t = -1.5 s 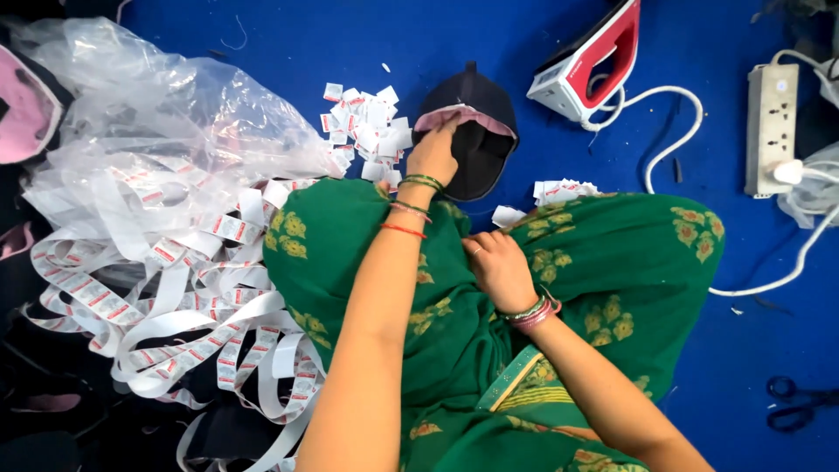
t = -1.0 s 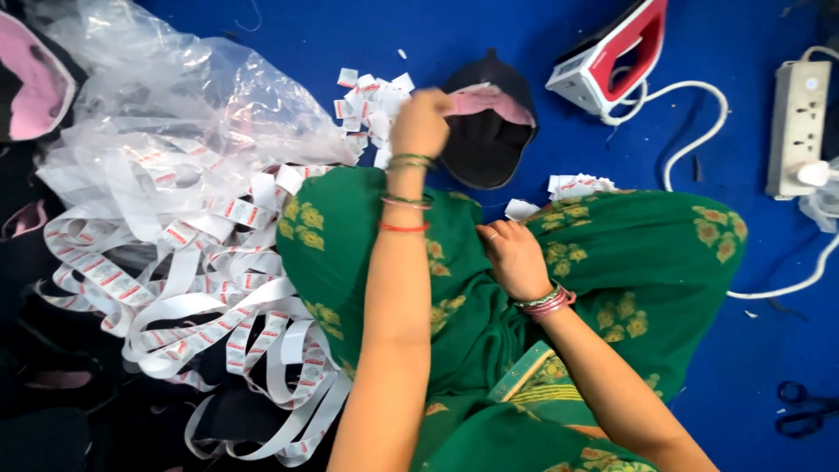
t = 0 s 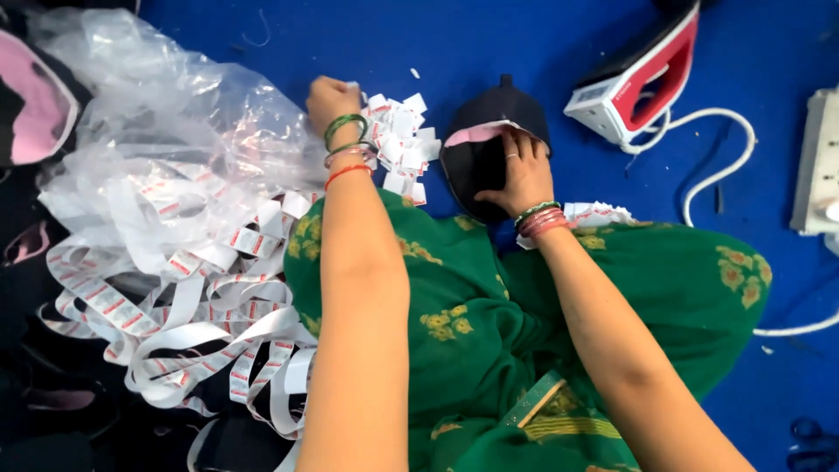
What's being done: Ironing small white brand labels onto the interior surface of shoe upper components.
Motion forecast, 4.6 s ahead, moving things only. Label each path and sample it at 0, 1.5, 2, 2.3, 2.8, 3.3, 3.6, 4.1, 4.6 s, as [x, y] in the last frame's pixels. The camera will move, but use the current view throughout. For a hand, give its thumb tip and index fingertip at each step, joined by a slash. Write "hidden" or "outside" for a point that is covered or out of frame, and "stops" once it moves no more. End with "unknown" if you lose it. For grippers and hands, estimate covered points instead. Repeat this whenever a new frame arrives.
red and white electric iron: [638, 81] [638, 81] [638, 81] [638, 81] [634, 77] [633, 173] [558, 191] [551, 172] [535, 175]
black shoe upper with pink lining: [494, 147] [495, 132] [490, 131] [488, 130] [490, 140] [497, 135] [495, 134] [496, 139] [502, 132]
small white brand label: [353, 89] [495, 134] [486, 127] [483, 127] [490, 126] [494, 125] [496, 128] hidden hidden
left hand: [355, 90]/[346, 86] [477, 158]/[484, 134] [475, 178]/[478, 130] [475, 176]/[476, 129] [474, 169]/[480, 123] [484, 166]/[486, 119] [483, 167]/[490, 119] [464, 147]/[463, 146] [472, 154]/[477, 125]
right hand: [479, 198]/[506, 126] [485, 196]/[502, 136] [487, 184]/[494, 126] [489, 183]/[490, 129] [641, 93]/[670, 90] [615, 142]/[617, 89] [523, 171]/[528, 128] [519, 163]/[529, 134] [515, 152]/[526, 114]

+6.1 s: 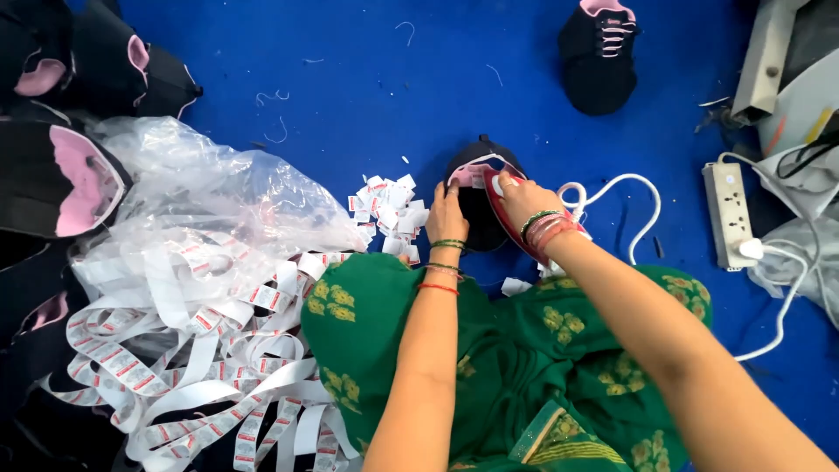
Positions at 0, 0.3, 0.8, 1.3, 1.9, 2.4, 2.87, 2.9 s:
red and white electric iron: [519, 214] [506, 227] [507, 212] [523, 218] [518, 216] [504, 203] [554, 220] [555, 217]
right hand: [501, 197]/[505, 172] [491, 205]/[500, 184] [488, 197]/[492, 184] [500, 187]/[507, 172] [497, 193]/[496, 184] [490, 175]/[495, 153] [529, 207]/[524, 181] [534, 206]/[529, 177]

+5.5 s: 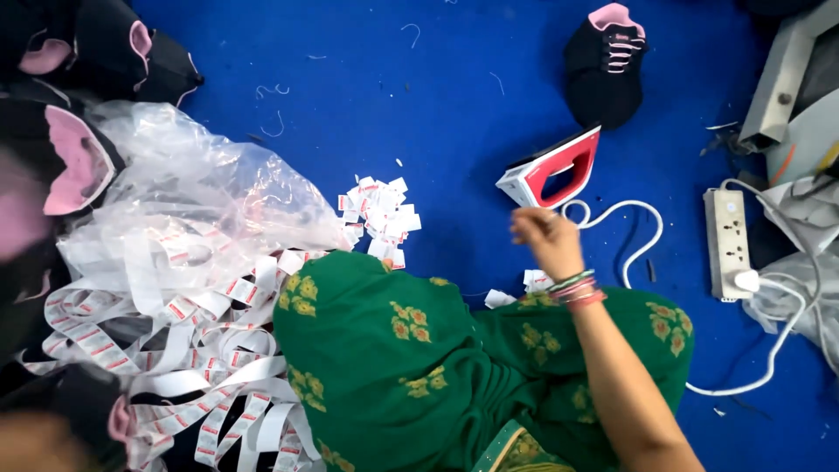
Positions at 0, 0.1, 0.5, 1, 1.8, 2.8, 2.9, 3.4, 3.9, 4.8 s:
red and white electric iron: [552, 170] [552, 170] [558, 179] [572, 165] stops
black shoe upper with pink lining: hidden [132, 125] [470, 160] [490, 187] [471, 202] [482, 223] stops
right hand: [528, 214]/[524, 210] [532, 208]/[530, 203] [570, 183]/[582, 195] [619, 171]/[626, 169] [469, 264]/[474, 240] [471, 269]/[490, 218] [470, 269]/[489, 219] [469, 270]/[492, 217] [468, 271]/[490, 213] [472, 268]/[476, 211]

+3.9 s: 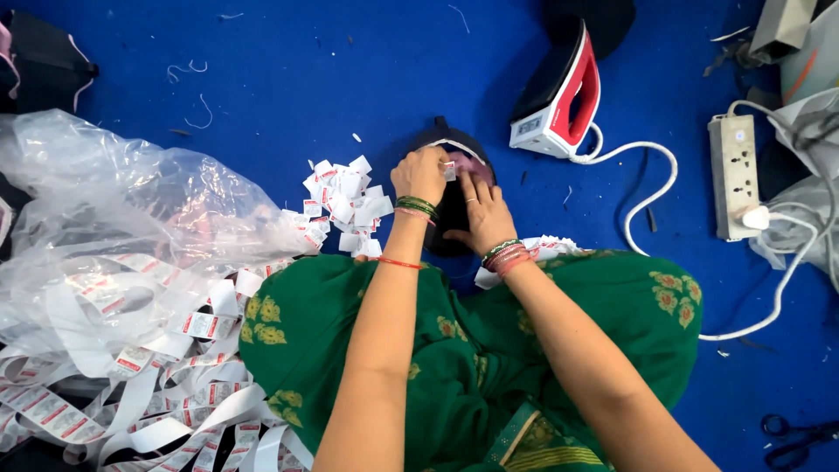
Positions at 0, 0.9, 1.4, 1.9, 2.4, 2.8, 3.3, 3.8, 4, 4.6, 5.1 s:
red and white electric iron: [560, 100] [560, 100] [560, 100] [560, 100] [558, 87] [574, 136] [523, 184] [514, 182] [496, 183] [520, 194] [505, 183]
small white brand label: [448, 170] [444, 169] [443, 167] [444, 167] [443, 162] [448, 165] [448, 163] [451, 153] stops
left hand: [440, 162]/[445, 162] [433, 204]/[435, 167] [437, 215]/[436, 175] [435, 216]/[436, 171] [434, 211]/[437, 163] [438, 212]/[440, 166] [442, 206]/[443, 166] [427, 196]/[423, 171] [424, 194]/[424, 165] [430, 198]/[425, 154] [430, 196]/[426, 150]
right hand: [447, 238]/[464, 170] [451, 232]/[448, 168] [452, 227]/[447, 166] [458, 218]/[459, 163] [574, 92]/[592, 86] [557, 119]/[556, 81] [475, 197]/[484, 164] [484, 184]/[496, 148] [467, 182]/[477, 152] [487, 209]/[489, 178] [469, 192]/[475, 163]

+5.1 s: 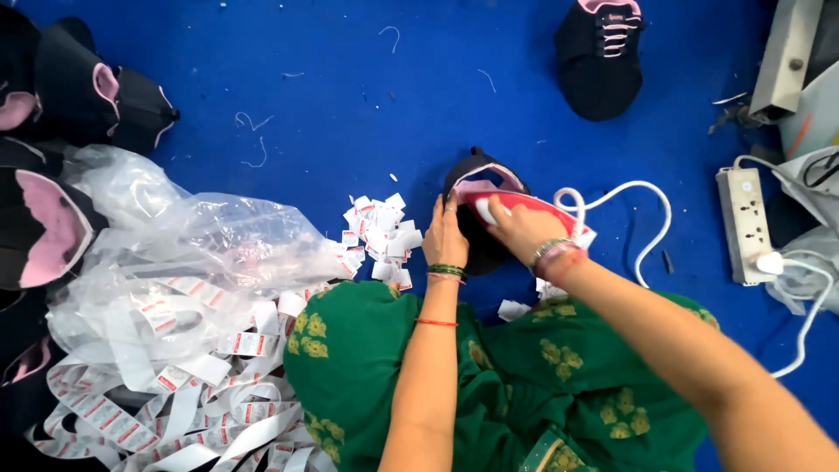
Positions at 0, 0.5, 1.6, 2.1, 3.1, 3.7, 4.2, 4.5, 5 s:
red and white electric iron: [524, 220] [533, 217] [499, 219] [518, 218] [546, 223] [550, 222] [515, 213] [532, 229] [552, 220]
left hand: [454, 231]/[452, 189] [455, 230]/[455, 188] [450, 215]/[452, 179] [451, 209]/[451, 174] [455, 218]/[456, 179] [459, 215]/[465, 187] [470, 207]/[461, 174] [468, 216]/[463, 169] [465, 208]/[466, 168]
right hand: [491, 226]/[498, 201] [497, 220]/[507, 192] [483, 211]/[494, 183] [485, 208]/[492, 199] [511, 219]/[524, 196] [506, 217]/[515, 195] [490, 194]/[502, 178] [501, 226]/[510, 199] [518, 200]/[530, 180]

